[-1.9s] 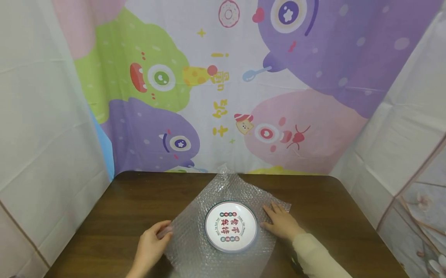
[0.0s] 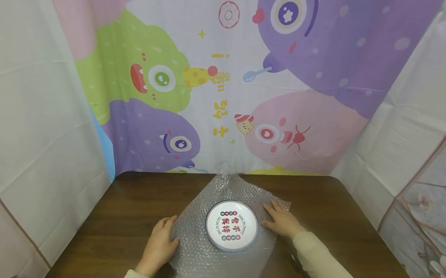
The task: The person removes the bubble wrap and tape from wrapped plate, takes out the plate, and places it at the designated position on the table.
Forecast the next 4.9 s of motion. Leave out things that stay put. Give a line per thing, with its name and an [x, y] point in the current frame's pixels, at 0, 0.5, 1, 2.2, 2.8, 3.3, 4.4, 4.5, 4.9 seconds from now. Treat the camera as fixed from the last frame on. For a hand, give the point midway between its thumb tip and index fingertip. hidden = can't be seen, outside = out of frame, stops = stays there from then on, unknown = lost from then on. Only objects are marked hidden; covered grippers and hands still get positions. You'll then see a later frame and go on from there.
white plate with red characters: [231, 225] [231, 225] [231, 225] [231, 225] [232, 225] [232, 225] [258, 207] [264, 205] [285, 204]
left hand: [178, 223] [200, 230] [206, 241] [206, 241] unknown

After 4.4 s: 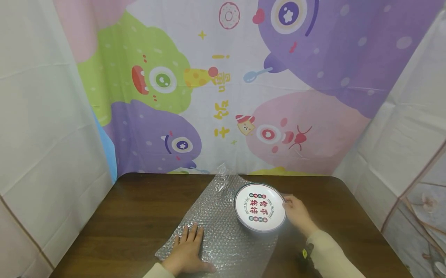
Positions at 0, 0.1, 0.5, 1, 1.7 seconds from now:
white plate with red characters: [260, 208] [266, 206] [287, 205] [307, 211] [309, 221]
right hand: [279, 198] [284, 198] [306, 199] [326, 206] [328, 213]

